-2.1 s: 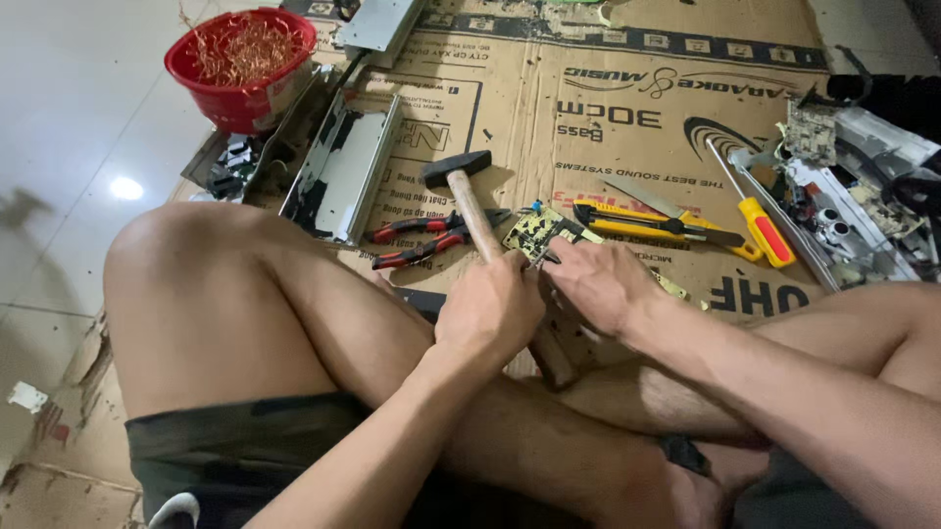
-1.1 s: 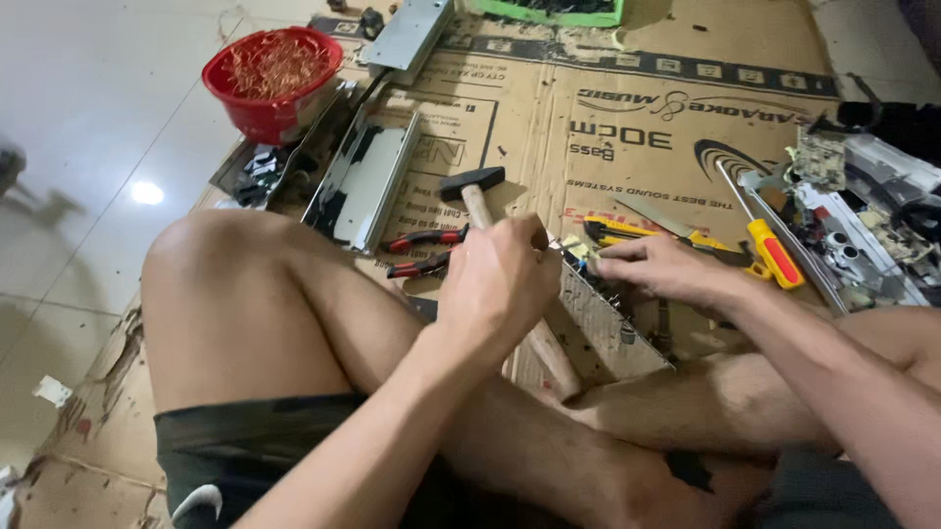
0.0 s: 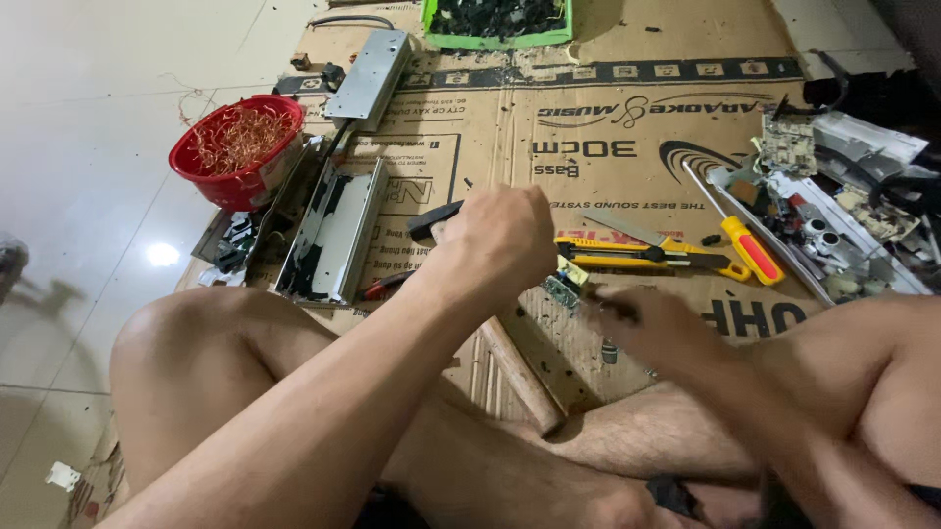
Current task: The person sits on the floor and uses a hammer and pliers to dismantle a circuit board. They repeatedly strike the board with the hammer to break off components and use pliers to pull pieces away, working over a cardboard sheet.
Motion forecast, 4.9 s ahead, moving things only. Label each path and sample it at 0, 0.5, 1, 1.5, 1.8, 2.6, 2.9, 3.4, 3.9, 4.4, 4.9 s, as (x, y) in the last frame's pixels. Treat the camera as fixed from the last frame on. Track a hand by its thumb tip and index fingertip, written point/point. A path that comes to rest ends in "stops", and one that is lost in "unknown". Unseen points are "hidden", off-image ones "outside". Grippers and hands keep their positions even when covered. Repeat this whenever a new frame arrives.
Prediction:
yellow circuit board: (581, 289) (572, 297) (574, 305) (558, 290) (556, 302) (551, 300) (548, 300) (552, 299) (546, 299) (546, 297) (550, 290)
left hand: (533, 239)/(532, 256) (533, 254)/(523, 262) (545, 277)/(543, 293) (523, 311)/(522, 312) (524, 310)/(519, 310) (504, 317)/(500, 324) (507, 301)/(503, 313) (516, 305)/(501, 323) (503, 298)/(481, 321) (498, 287)/(461, 305) (519, 334)/(504, 346)
right hand: (599, 310)/(601, 301) (589, 335)/(590, 312) (597, 321)/(594, 333) (647, 310)/(597, 294) (598, 339)/(572, 302) (594, 336)/(566, 299) (591, 333)/(566, 302) (589, 336)/(570, 311) (600, 327)/(563, 299) (595, 327)/(561, 297) (593, 321)/(570, 295)

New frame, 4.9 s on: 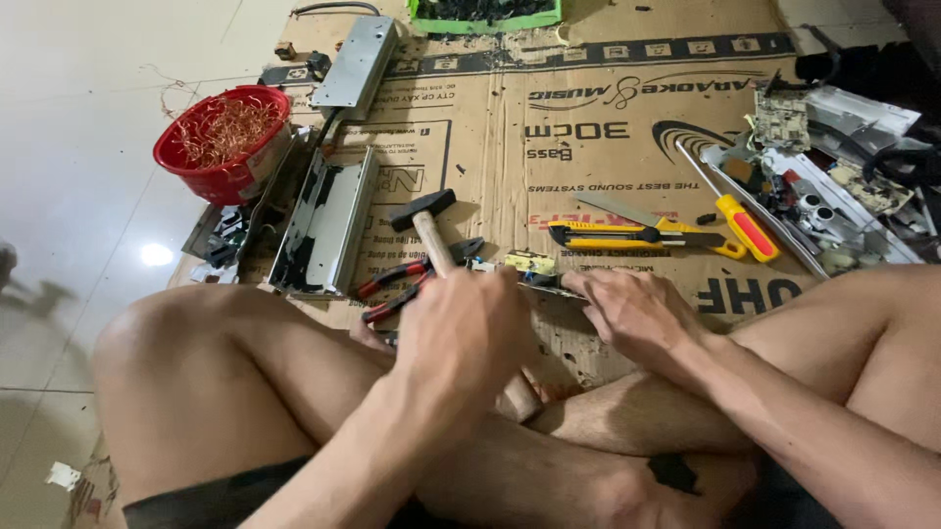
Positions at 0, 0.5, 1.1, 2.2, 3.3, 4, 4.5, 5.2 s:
yellow circuit board: (547, 278) (547, 285) (579, 294) (550, 283) (545, 282) stops
left hand: (516, 320)/(501, 332) (491, 273)/(479, 274) (519, 287)/(520, 299) (487, 321)/(487, 320) (474, 255)/(468, 260) (485, 222)/(484, 234) (470, 223)/(473, 234) (473, 234)/(472, 236)
right hand: (591, 307)/(567, 282) (602, 301)/(574, 275) (595, 310)/(578, 300) (598, 325)/(572, 282) (580, 318)/(568, 295) (574, 319)/(553, 290) (572, 310)/(564, 293) (579, 319)/(566, 291)

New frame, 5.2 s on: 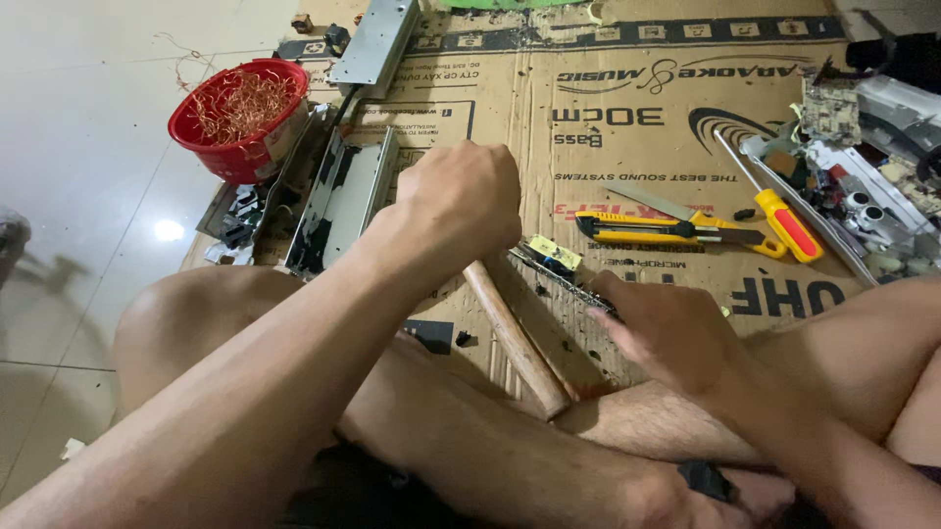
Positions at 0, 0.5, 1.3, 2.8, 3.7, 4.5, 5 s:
yellow circuit board: (568, 273) (562, 278) (608, 269) (601, 279) (610, 279) (587, 289) (589, 286)
left hand: (498, 221)/(497, 222) (501, 233)/(502, 229) (510, 244)/(525, 248) (544, 271)/(540, 277) (580, 253)/(572, 259) (531, 314)/(515, 313) (543, 331)/(515, 328)
right hand: (606, 314)/(593, 284) (596, 319)/(583, 283) (652, 283)/(640, 253) (616, 307)/(613, 263) (607, 298)/(620, 272) (624, 322)/(611, 270) (611, 321)/(613, 262)

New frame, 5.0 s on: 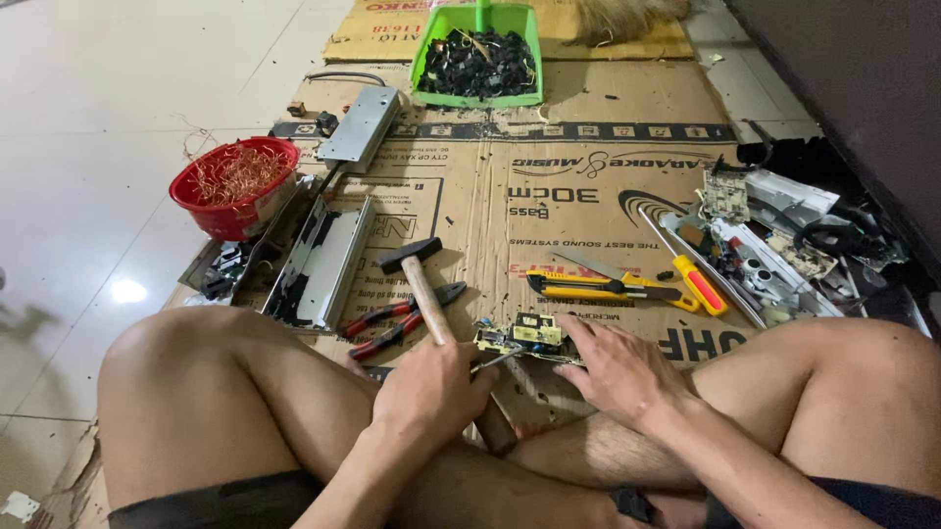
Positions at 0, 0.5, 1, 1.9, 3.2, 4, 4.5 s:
yellow circuit board: (538, 338) (539, 340) (540, 342) (541, 340) (547, 355) stops

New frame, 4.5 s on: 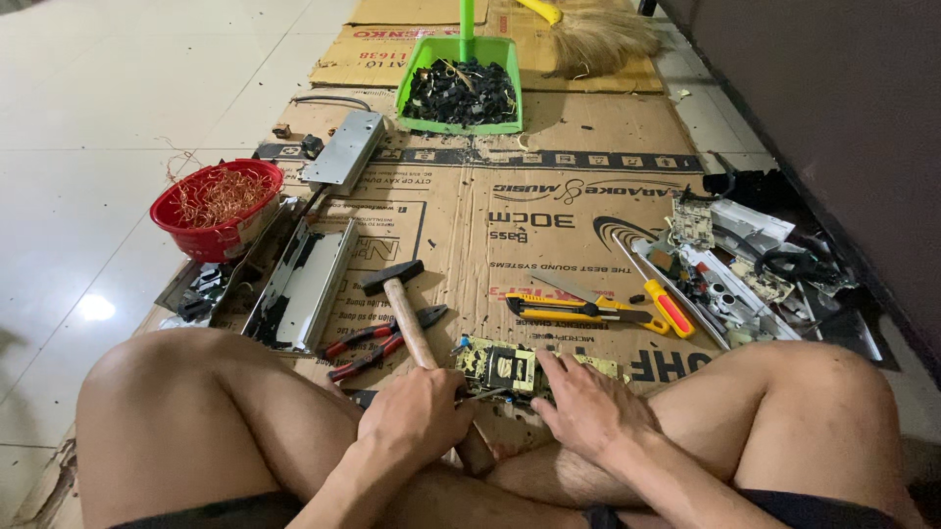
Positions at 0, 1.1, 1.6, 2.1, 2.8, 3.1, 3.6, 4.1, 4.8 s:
yellow circuit board: (526, 370) (529, 372) (534, 375) (534, 375) (523, 374) (515, 355) (514, 348) (529, 339) (529, 335)
left hand: (468, 403)/(446, 408) (469, 403)/(447, 406) (471, 402)/(445, 405) (458, 404)/(437, 410) (476, 395)/(449, 400) (471, 396)/(472, 383) (473, 370)/(491, 373) (490, 349)/(491, 364) (481, 364)/(486, 369)

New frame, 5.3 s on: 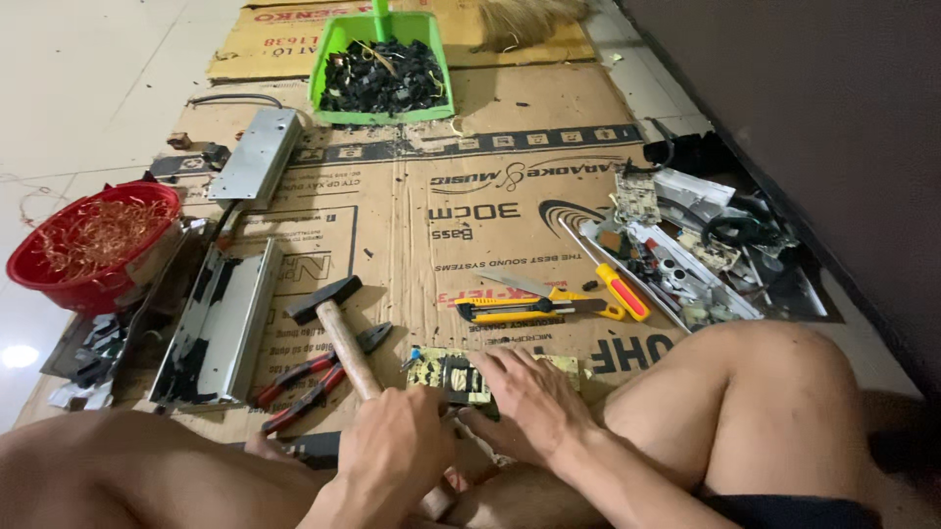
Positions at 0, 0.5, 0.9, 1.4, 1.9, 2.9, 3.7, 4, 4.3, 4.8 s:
yellow circuit board: (478, 379) (483, 380) (484, 377) (483, 377) (479, 357) (491, 337) (475, 351) (467, 358) (477, 357) (469, 356)
wooden-handled hammer: (362, 376) (362, 376) (362, 376) (362, 376) (362, 376) (362, 376) (339, 357) (339, 352) (342, 350) (370, 350)
thin metal prying tool: hidden hidden hidden (442, 422) (351, 362) (355, 365) (379, 381) (379, 381) (379, 381) hidden
red and black pliers: (315, 379) (315, 379) (315, 379) (315, 379) (315, 379) (315, 379) hidden hidden hidden (330, 348)
left hand: (433, 424)/(431, 431) (432, 428)/(440, 427) (441, 428)/(434, 437) (441, 427)/(427, 447) (392, 396)/(342, 353) (359, 402)/(296, 350) (334, 366)/(334, 342) (367, 384)/(358, 365) (320, 370)/(316, 356) (332, 381)/(313, 369)
right hand: (519, 388)/(471, 349) (470, 406)/(471, 349) (481, 412)/(479, 352) (490, 409)/(475, 344) (488, 383)/(491, 324) (501, 363)/(502, 327) (494, 379)/(493, 329) (464, 369)/(480, 332) (486, 353)/(502, 325) (465, 372)/(486, 334)

